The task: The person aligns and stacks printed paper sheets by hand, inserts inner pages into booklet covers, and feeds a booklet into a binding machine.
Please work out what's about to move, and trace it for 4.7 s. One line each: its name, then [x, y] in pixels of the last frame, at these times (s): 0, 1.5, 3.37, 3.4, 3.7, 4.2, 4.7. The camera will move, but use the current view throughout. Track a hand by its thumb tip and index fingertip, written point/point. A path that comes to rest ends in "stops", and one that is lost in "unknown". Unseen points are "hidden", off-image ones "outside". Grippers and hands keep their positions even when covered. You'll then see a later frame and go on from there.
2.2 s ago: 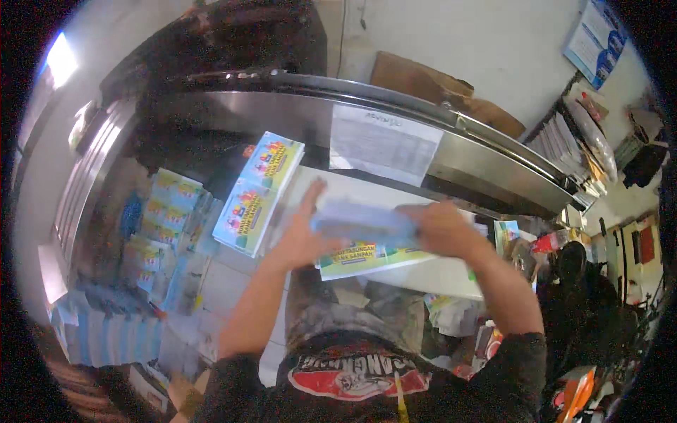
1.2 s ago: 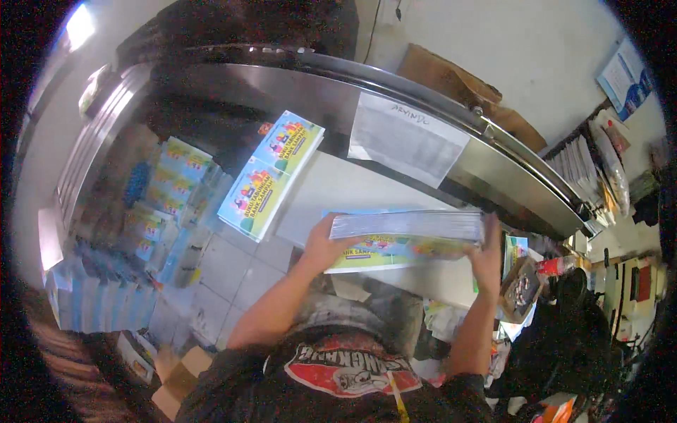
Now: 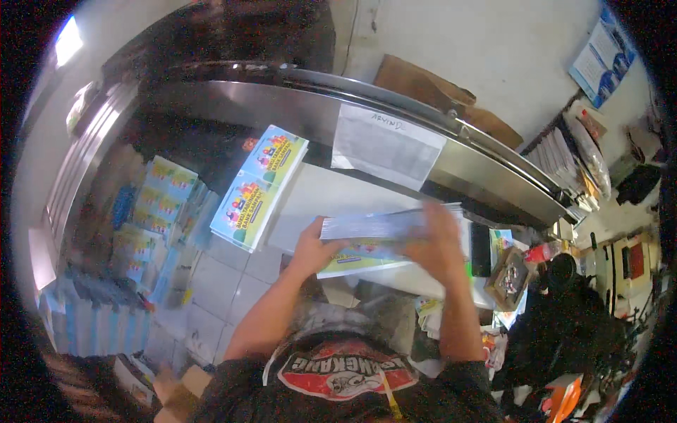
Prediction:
thick stack of colorful booklets: [389, 229] [261, 184] [252, 181] stops
light blue booklet: [368, 262] [368, 262] [384, 257] [384, 256] [385, 249] hidden hidden
left hand: [345, 245]/[336, 225] [232, 211]/[238, 219] [326, 252]/[319, 230] [326, 254]/[320, 231] [324, 249]/[320, 233] [377, 324]/[385, 296] [312, 241]/[301, 221]
right hand: [404, 250]/[426, 209] [303, 129]/[309, 114] [440, 268]/[450, 248] [439, 269]/[449, 248] [436, 263]/[445, 244] [403, 268]/[395, 241] [382, 294]/[385, 262]

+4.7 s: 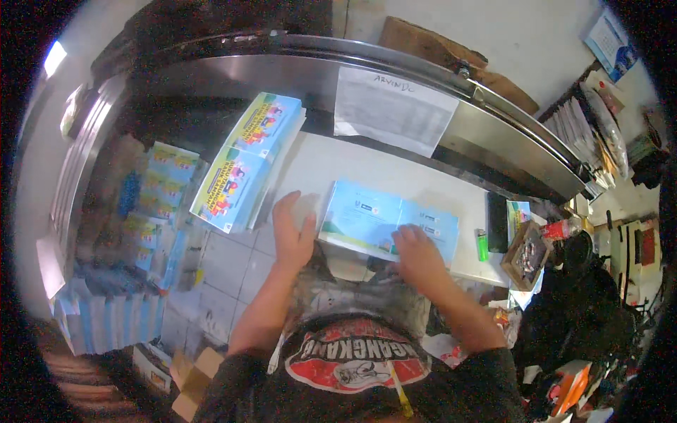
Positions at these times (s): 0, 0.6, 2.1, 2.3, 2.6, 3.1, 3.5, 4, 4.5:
light blue booklet: [389, 223] [398, 204] [385, 70] stops
light blue booklet: hidden hidden [399, 213] [398, 212] [423, 150] [392, 71] stops
light blue booklet: hidden hidden hidden hidden [390, 222] [390, 222] [389, 232] [396, 213] [524, 103]
left hand: [315, 215]/[301, 194] [390, 271]/[394, 245] [402, 287]/[401, 256] [401, 286]/[400, 255] [393, 290]/[393, 262] [368, 281]/[363, 258] [378, 300]/[380, 278] unknown
right hand: [394, 267]/[396, 232] [423, 175]/[418, 162] [431, 187]/[427, 177] [428, 185]/[424, 173] [487, 153]/[487, 143] [463, 187]/[468, 165] [396, 259]/[386, 241] [423, 183]/[417, 171] [545, 141]/[543, 123]

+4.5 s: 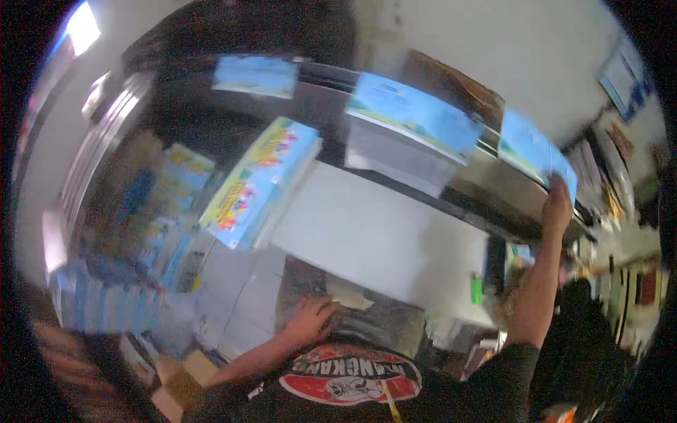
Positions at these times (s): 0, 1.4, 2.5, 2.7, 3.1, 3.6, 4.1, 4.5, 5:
light blue booklet: [256, 76] [233, 72] [364, 219] [397, 267] [400, 264] stops
light blue booklet: [537, 153] [377, 96] stops
left hand: [336, 325]/[337, 304] [218, 78]/[221, 81] [334, 238]/[326, 214] [344, 266]/[326, 243] [348, 256]/[341, 232] [347, 254]/[347, 235] stops
right hand: [554, 192]/[554, 174] [373, 237]/[381, 216] [402, 235]/[399, 213] [417, 258]/[414, 243] [443, 258]/[455, 238] stops

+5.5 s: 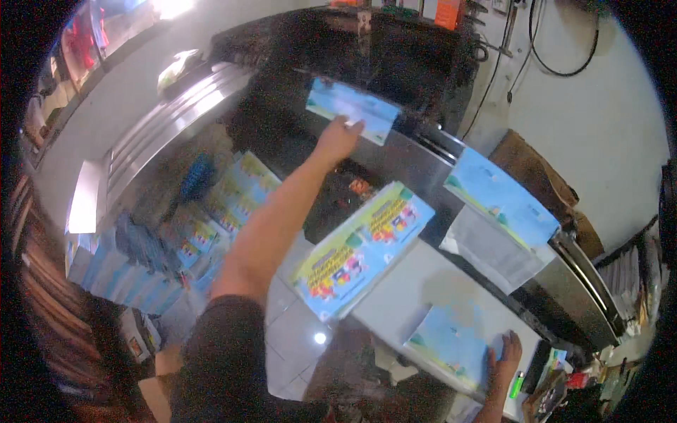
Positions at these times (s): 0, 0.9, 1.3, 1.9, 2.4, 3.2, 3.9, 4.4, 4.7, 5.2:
light blue booklet: [352, 109] [328, 106] [226, 153] [458, 336] [451, 341] [456, 343] stops
light blue booklet: [501, 198] [501, 198] [501, 198] [501, 198] [501, 198] [501, 198] [364, 123] [305, 132] [259, 90] [449, 371]
left hand: [364, 125]/[352, 122] [303, 117]/[306, 119] [191, 171]/[185, 160] [429, 350]/[421, 327] [412, 325]/[406, 299] [338, 155]/[330, 152] [322, 109]/[323, 112] [256, 137]/[255, 136] [186, 121]/[190, 109] [454, 385]/[462, 366]
right hand: [491, 354]/[506, 340] [494, 351]/[508, 336] [499, 353]/[519, 335] [486, 347]/[488, 328] [482, 338]/[492, 320] [479, 345]/[495, 330] [480, 345]/[494, 328] [477, 344]/[495, 328] [494, 337]/[520, 308] [485, 395]/[527, 339]

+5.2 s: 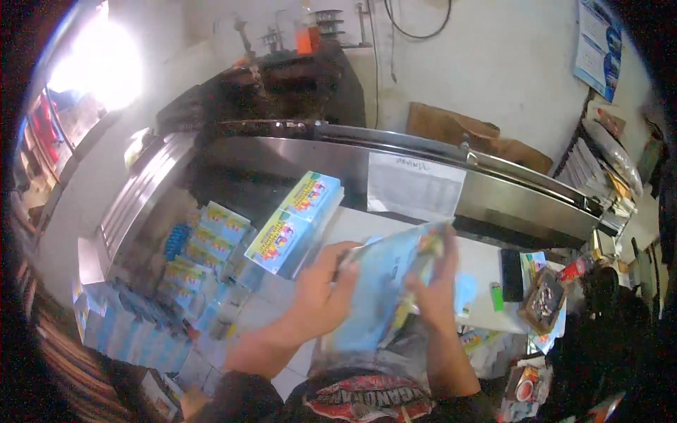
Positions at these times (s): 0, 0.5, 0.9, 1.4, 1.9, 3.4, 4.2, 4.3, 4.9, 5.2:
light blue booklet: [386, 288] [378, 333] [457, 329] [461, 322] [382, 282] [424, 263] [424, 263] [424, 263] hidden hidden
left hand: [351, 268]/[352, 251] [330, 270]/[347, 262] [403, 403]/[426, 371] [383, 369]/[396, 351] [383, 323]/[382, 315] [327, 332]/[322, 330] [310, 374]/[304, 373] [305, 376]/[300, 373] [211, 343]/[215, 347] [225, 365]/[227, 369]
right hand: [404, 282]/[440, 231] [430, 259]/[423, 260] [508, 256]/[497, 245] [501, 256]/[490, 237] [396, 339]/[407, 290] [426, 361]/[433, 350] [425, 321]/[432, 316] [425, 321]/[432, 316] [357, 322]/[354, 317] [238, 264]/[241, 263]

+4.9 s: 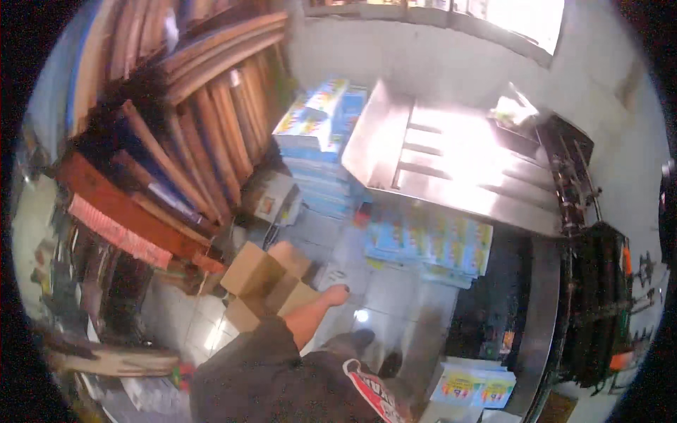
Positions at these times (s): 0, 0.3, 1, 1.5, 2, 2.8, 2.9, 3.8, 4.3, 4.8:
blue and yellow booklet: [326, 97] [326, 97] [326, 97] [328, 98] [327, 80] [390, 154] [393, 159] [404, 188] [405, 189] [409, 197]
left hand: [350, 295]/[347, 293] [334, 309]/[331, 307] [302, 114]/[299, 120] [311, 111]/[305, 112] [303, 90]/[301, 90] [335, 119]/[333, 116] [337, 122]/[335, 119] [354, 143]/[354, 136] [354, 143]/[356, 137] [356, 151]/[358, 145]
right hand: [397, 401]/[402, 395] [432, 347]/[434, 338] [422, 328]/[427, 327] [417, 290]/[424, 296] [420, 302]/[427, 306] [437, 177]/[447, 171] [442, 183]/[451, 177] [469, 213]/[476, 207] [470, 207]/[475, 203] [461, 226]/[471, 221]

